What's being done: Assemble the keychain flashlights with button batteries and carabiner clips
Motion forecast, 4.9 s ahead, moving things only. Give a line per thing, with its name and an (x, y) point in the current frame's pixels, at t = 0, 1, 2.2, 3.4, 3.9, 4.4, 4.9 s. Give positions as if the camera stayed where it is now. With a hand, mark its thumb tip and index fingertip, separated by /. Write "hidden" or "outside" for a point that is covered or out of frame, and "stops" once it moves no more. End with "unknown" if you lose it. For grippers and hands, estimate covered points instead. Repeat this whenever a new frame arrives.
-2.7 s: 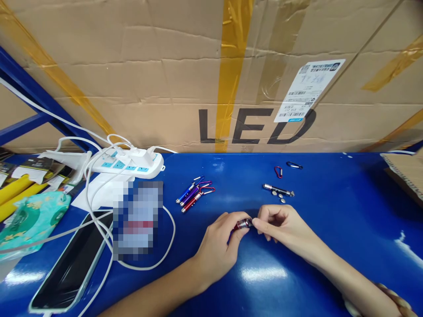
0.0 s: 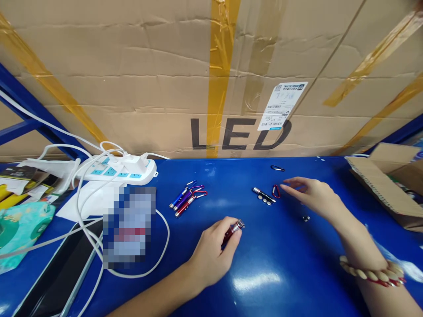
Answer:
red keychain flashlight: (231, 231) (226, 224) (225, 225) (225, 222) (219, 221) (217, 222) (220, 221)
red carabiner clip: (276, 191) (275, 191) (274, 191) (268, 186) (237, 227) stops
left hand: (238, 230)/(244, 233) (234, 221)/(239, 227) (234, 220)/(239, 224) (230, 220)/(234, 231) (229, 217)/(224, 226) stops
right hand: (280, 187)/(282, 186) (281, 197)/(277, 193) (278, 196)/(274, 191) (266, 186)/(268, 186) (242, 227)/(241, 230) (240, 231)/(232, 219) (241, 232)/(227, 221)

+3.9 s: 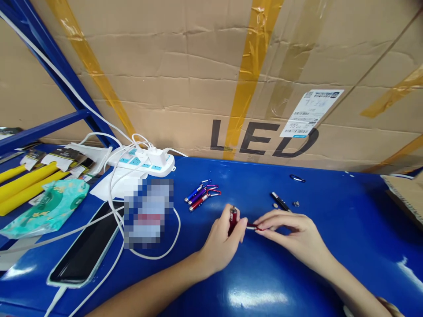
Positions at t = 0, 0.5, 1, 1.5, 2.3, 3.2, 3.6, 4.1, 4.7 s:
red keychain flashlight: (233, 220) (232, 220) (235, 220) (233, 218) (237, 223) (249, 230) (248, 227) (242, 221) (207, 200)
red carabiner clip: (253, 227) (251, 224) (251, 227) (249, 220) (251, 227) (258, 221) (256, 217) (252, 217) (221, 206)
left hand: (245, 217)/(238, 226) (242, 216)/(236, 224) (243, 217)/(239, 226) (243, 217)/(238, 223) (246, 221)/(240, 228) (256, 234)/(254, 238) (251, 228)/(252, 233) (247, 221)/(251, 219) (211, 203)/(219, 197)
right hand: (259, 229)/(257, 232) (255, 234)/(247, 220) (255, 234)/(241, 222) (259, 227)/(246, 213) (255, 234)/(244, 227) (267, 227)/(257, 213) (266, 226)/(252, 209) (261, 224)/(247, 206) (257, 222)/(245, 210)

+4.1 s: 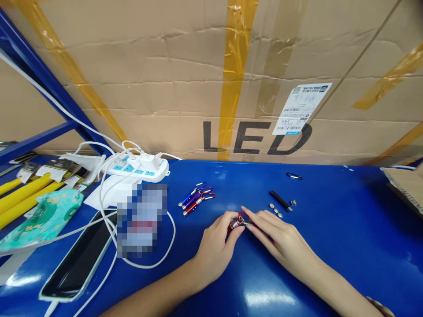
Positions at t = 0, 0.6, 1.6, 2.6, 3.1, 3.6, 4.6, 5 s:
red keychain flashlight: (234, 225) (200, 204) (195, 210) stops
red carabiner clip: (244, 220) (215, 210) (214, 204) stops
black flashlight body: (280, 201) (280, 201) (280, 201) (280, 201) (280, 201) (280, 201) (277, 199) (269, 198)
left hand: (240, 224)/(243, 221) (204, 207)/(212, 200) (236, 242)/(252, 223) (243, 242)/(252, 241) (221, 222)/(208, 234) (202, 228)/(194, 235) (216, 220)/(205, 234) (233, 220)/(226, 228)
right hand: (252, 227)/(238, 209) (249, 225)/(237, 212) (255, 223)/(247, 216) (251, 227)/(247, 221) (250, 238)/(247, 230) (248, 238)/(247, 229) (285, 199)/(286, 200) (271, 203)/(272, 201)

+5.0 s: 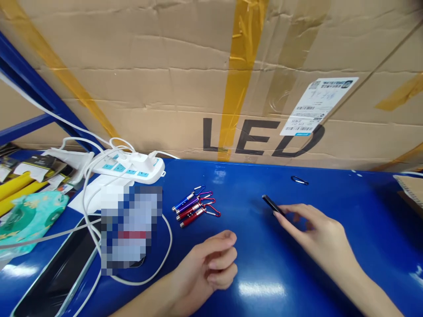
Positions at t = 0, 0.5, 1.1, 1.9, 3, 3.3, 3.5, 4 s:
black flashlight body: (274, 207) (243, 258) (224, 249) (230, 256) (243, 261) (244, 263) (244, 267) (243, 266)
silver button battery: (275, 214) (275, 214) (275, 214) (259, 226) (257, 257) (253, 263) (252, 270) hidden
left hand: (236, 241)/(227, 249) (251, 259)/(241, 256) (228, 261)/(235, 254) (234, 262)/(231, 263) (252, 264)/(261, 258) (253, 268)/(261, 264) (256, 271)/(262, 269) (253, 266)/(260, 263)
right hand: (278, 214)/(278, 211) (257, 265)/(250, 255) (275, 220)/(271, 206) (266, 228)/(259, 228) (259, 255)/(257, 257) (256, 259)/(252, 263) (253, 261)/(253, 266) (259, 278)/(252, 270)

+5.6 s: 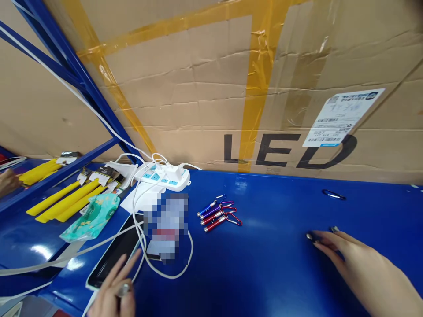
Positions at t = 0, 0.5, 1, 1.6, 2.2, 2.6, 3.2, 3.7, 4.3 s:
black flashlight body: hidden hidden (291, 311) (254, 275) (257, 274) (259, 266) (263, 270) (262, 268) (259, 273)
silver button battery: (309, 236) (310, 236) (293, 229) (286, 227) (279, 244) (271, 263) (272, 267) hidden hidden
silver button battery: (301, 233) (301, 233) (301, 233) (301, 233) (301, 233) (301, 233) (301, 233) (296, 230) (291, 227)
right hand: (318, 240)/(310, 237) (313, 235)/(314, 240) (292, 236)/(295, 234) (288, 236)/(288, 221) (281, 247)/(280, 245) (277, 263)/(275, 263) (284, 274)/(276, 272) (293, 238)/(288, 226) (290, 230)/(293, 228)

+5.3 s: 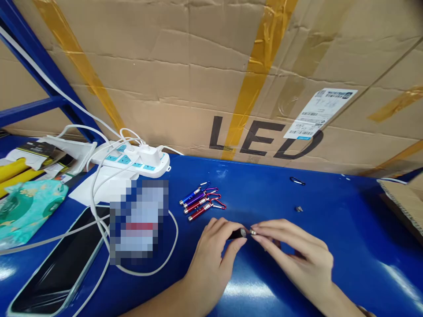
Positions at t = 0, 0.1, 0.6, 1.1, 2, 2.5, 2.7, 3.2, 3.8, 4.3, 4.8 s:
black flashlight body: (238, 233) (239, 238) (236, 237) (236, 239) (234, 236) (244, 243) (249, 248) (251, 248) (235, 237) (239, 244) (248, 258)
silver button battery: (252, 232) (246, 236) (242, 234) hidden hidden hidden hidden hidden hidden hidden hidden
silver flashlight end cap: (299, 209) (299, 209) (299, 209) (288, 212) (260, 221) (259, 241) (262, 247) (260, 247) (250, 233) (253, 238) (258, 256)
left hand: (239, 236)/(249, 239) (241, 238)/(252, 241) (239, 239)/(250, 242) (244, 240)/(251, 240) (243, 238)/(250, 237) (244, 244)/(256, 245) (248, 246)/(264, 250) (250, 248)/(266, 242) (243, 236)/(251, 231) (248, 242)/(253, 246) (249, 252)/(254, 278)
right hand: (258, 235)/(251, 234) (256, 242)/(247, 241) (250, 247)/(244, 243) (294, 200)/(296, 197) (259, 219)/(256, 222) (257, 238)/(257, 242) (256, 249)/(261, 248) (255, 255)/(261, 257) (272, 199)/(269, 196) (298, 189)/(300, 182) (294, 188)/(293, 184)

